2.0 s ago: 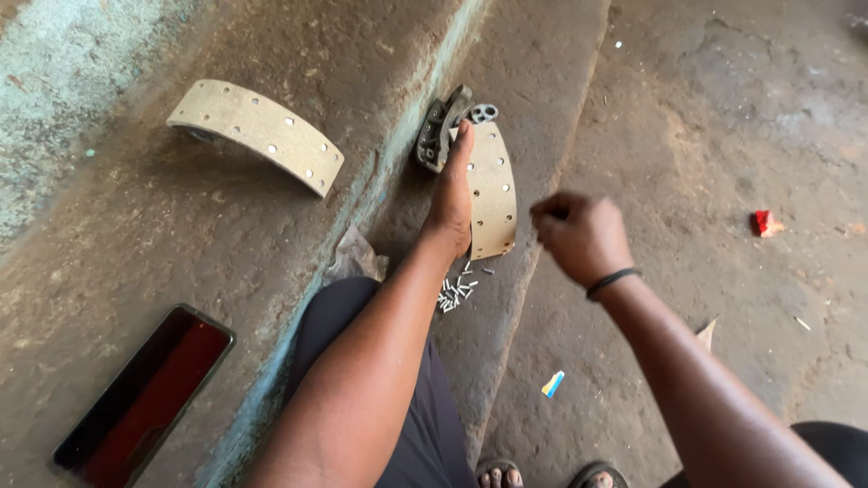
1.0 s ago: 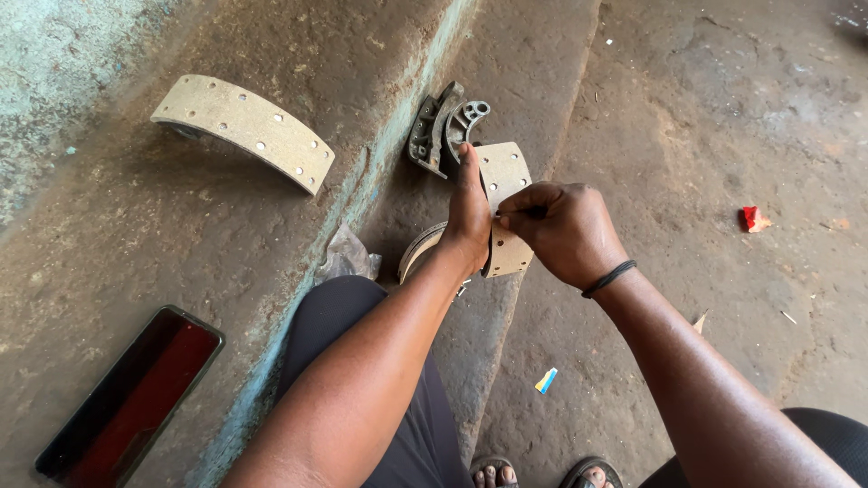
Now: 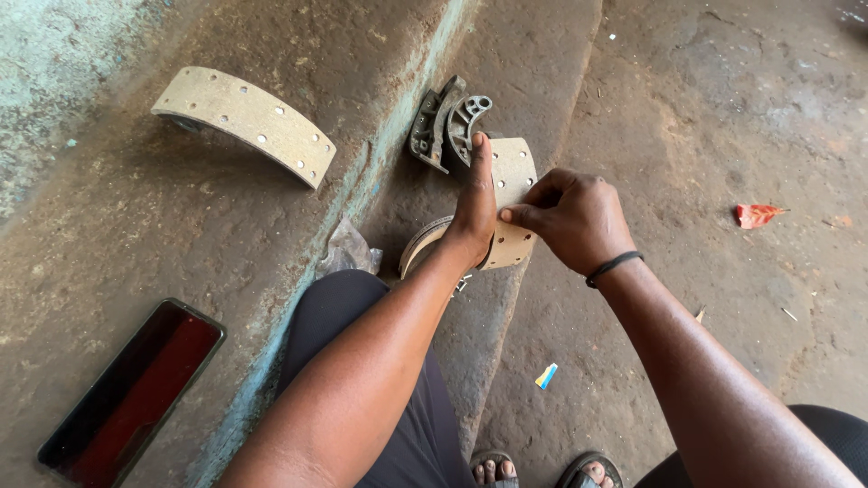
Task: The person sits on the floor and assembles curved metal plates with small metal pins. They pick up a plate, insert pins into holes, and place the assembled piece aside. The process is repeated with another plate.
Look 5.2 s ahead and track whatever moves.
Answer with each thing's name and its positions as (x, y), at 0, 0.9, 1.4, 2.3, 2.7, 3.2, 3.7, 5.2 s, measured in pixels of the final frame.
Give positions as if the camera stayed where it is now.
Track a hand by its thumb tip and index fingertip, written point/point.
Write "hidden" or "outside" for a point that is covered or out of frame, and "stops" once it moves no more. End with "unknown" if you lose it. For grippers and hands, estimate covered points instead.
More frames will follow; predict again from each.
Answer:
curved beige brake shoe with holes: (511, 199) (507, 199) (509, 198) (485, 197) (480, 189) (476, 187) (476, 183) (483, 184)
left hand: (470, 140)/(519, 151) (459, 140)/(516, 154) (469, 143)/(511, 150) (468, 127)/(497, 137) (443, 120)/(477, 129) (465, 135)/(483, 146) (470, 139)/(479, 143) (480, 145)/(489, 149)
right hand: (506, 216)/(531, 204) (500, 216)/(519, 206) (502, 217)/(520, 207) (462, 289)/(470, 283) (479, 266)/(480, 260) (517, 184)/(518, 182) (512, 189)/(514, 185) (507, 197)/(507, 189)

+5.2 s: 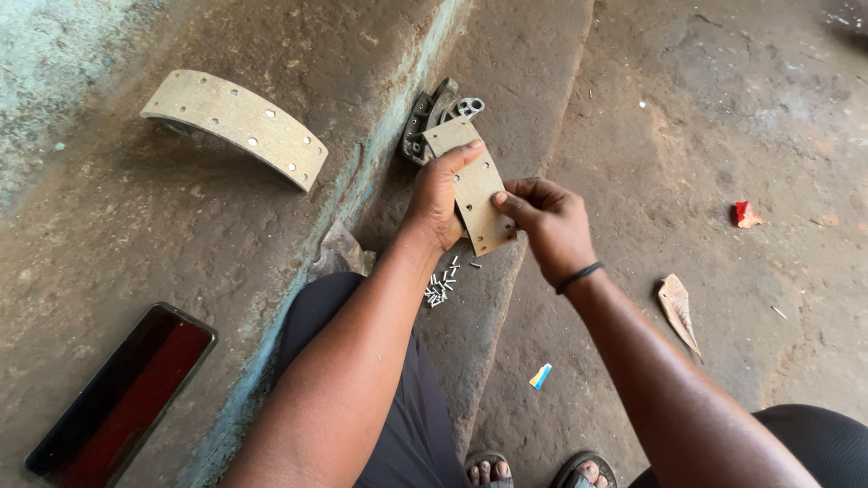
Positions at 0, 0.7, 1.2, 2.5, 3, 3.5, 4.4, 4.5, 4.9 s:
left hand: (473, 146)/(482, 151) (464, 130)/(480, 148) (460, 126)/(471, 128) (471, 141)/(478, 156) (479, 143)/(489, 156) (485, 148)/(490, 156) (493, 164)/(497, 168) (492, 162)/(500, 169) (498, 151)/(502, 160)
right hand: (499, 198)/(500, 190) (468, 241)/(510, 180) (447, 308)/(442, 294) (484, 215)/(479, 212) (486, 211)/(483, 212) (482, 214)/(496, 215) (488, 233)/(505, 230) (487, 232)/(503, 231) (489, 225)/(503, 222)

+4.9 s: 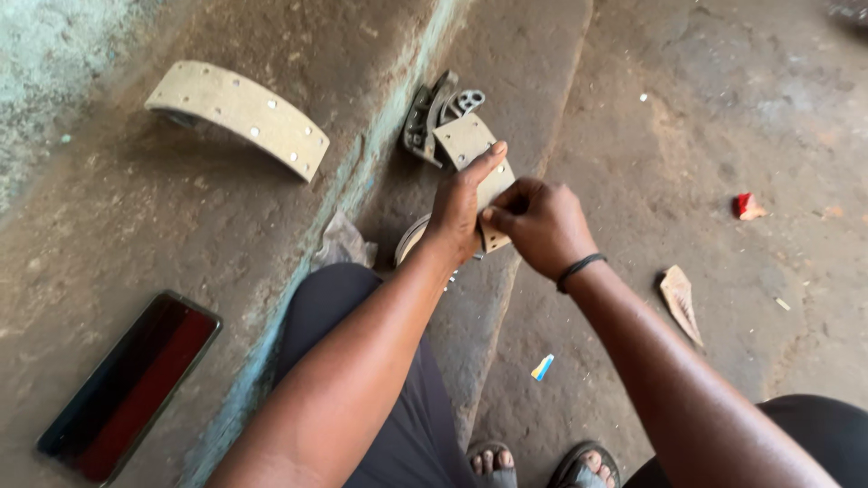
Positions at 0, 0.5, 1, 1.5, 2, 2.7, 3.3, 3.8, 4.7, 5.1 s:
curved beige brake shoe with holes: (488, 179) (484, 173) (483, 172) (466, 168) (469, 164) (474, 166) (483, 170) (464, 175) (459, 169) (462, 167)
small metal pin: hidden hidden hidden (481, 216) (484, 205) (472, 200) hidden hidden hidden hidden
left hand: (498, 142)/(502, 151) (484, 129)/(493, 141) (483, 138)/(490, 147) (453, 123)/(467, 131) (464, 123)/(471, 131) (477, 141)/(480, 141) (494, 150)/(495, 150) (456, 132)/(460, 133) stops
right hand: (490, 216)/(503, 213) (487, 211)/(494, 208) (491, 203)/(493, 202) (493, 214)/(494, 210) (489, 210)/(491, 203) (479, 204)/(484, 195) (483, 207)/(507, 189) (497, 233)/(496, 231) (513, 193)/(511, 185) (504, 203)/(501, 190)

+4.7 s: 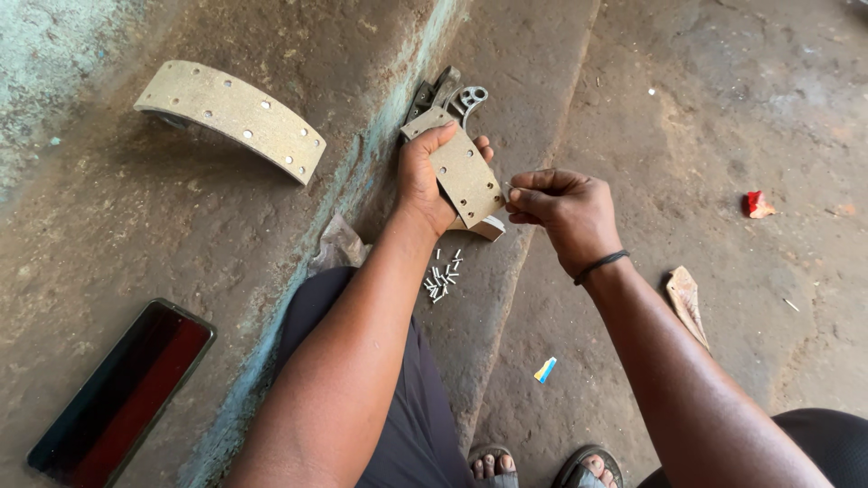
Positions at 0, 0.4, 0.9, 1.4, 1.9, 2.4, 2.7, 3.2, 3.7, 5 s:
small metal pin: hidden hidden hidden hidden hidden hidden (472, 228) (466, 203) (471, 204) hidden
left hand: (449, 125)/(462, 126) (456, 127)/(466, 129) (464, 129)/(470, 132) (472, 133)/(483, 133) (452, 123)/(465, 131) (453, 123)/(467, 125) (435, 112)/(452, 120) (448, 120)/(458, 123) (457, 120)/(463, 116) (455, 118)/(469, 127)
right hand: (516, 194)/(514, 185) (507, 204)/(504, 190) (502, 202)/(506, 195) (496, 202)/(508, 190) (473, 267)/(468, 258) (468, 260)/(471, 255) (483, 235)/(484, 232) (475, 212)/(481, 206) (478, 208)/(480, 205) (500, 216)/(499, 198)

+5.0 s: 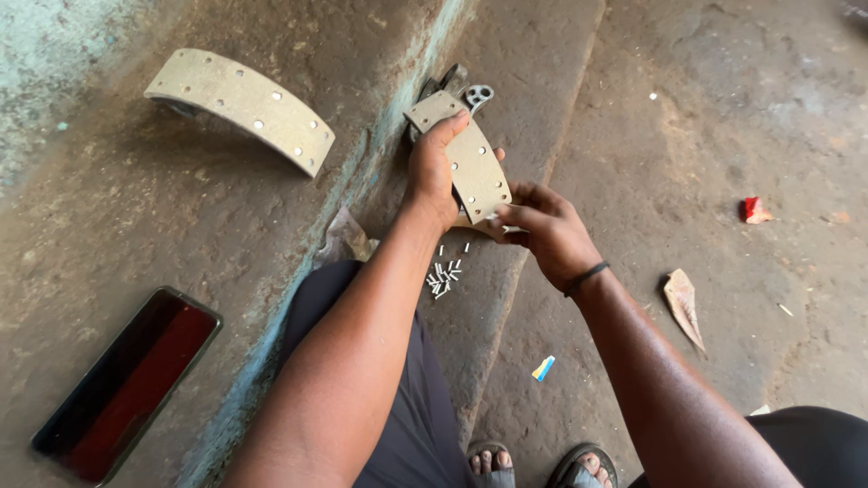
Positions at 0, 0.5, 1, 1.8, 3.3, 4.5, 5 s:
small metal pin: hidden hidden hidden hidden hidden (458, 266) (473, 242)
left hand: (461, 116)/(474, 125) (454, 100)/(483, 121) (448, 95)/(482, 118) (455, 119)/(470, 130) (452, 99)/(474, 104) (443, 91)/(488, 112) (429, 89)/(467, 100)
right hand: (503, 215)/(502, 197) (468, 260)/(464, 245) (470, 259)/(467, 252) (515, 197)/(509, 195) (465, 280)/(448, 270) (461, 270)/(458, 251) (481, 248)/(474, 246)

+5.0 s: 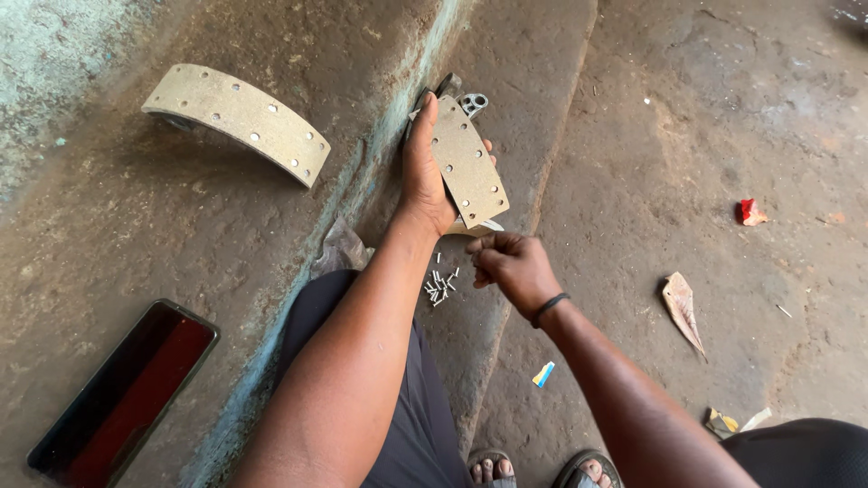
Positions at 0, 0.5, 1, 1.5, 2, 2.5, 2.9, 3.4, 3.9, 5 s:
curved beige brake shoe with holes: (465, 161) (476, 166) (479, 173) (482, 172) (483, 173) (483, 175) (485, 175) (488, 172) (522, 218) (509, 210)
small metal pin: (471, 249) (498, 227) (489, 224) (486, 225) (485, 232) (486, 231) hidden hidden hidden hidden
left hand: (424, 99)/(462, 109) (462, 119)/(481, 129) (461, 129)/(484, 144) (464, 127)/(487, 140) (468, 131)/(486, 140) (477, 134)/(486, 143) (479, 138)/(485, 141) (491, 136)/(504, 142) (499, 141)/(564, 214) (467, 136)/(543, 166)
right hand: (479, 255)/(472, 253) (517, 228)/(512, 223) (498, 230)/(499, 225) (494, 232)/(498, 225) (492, 235)/(494, 229) (491, 237)/(497, 226) (493, 233)/(511, 193) (491, 239)/(529, 178) (511, 211)/(537, 135) (482, 255)/(507, 169)

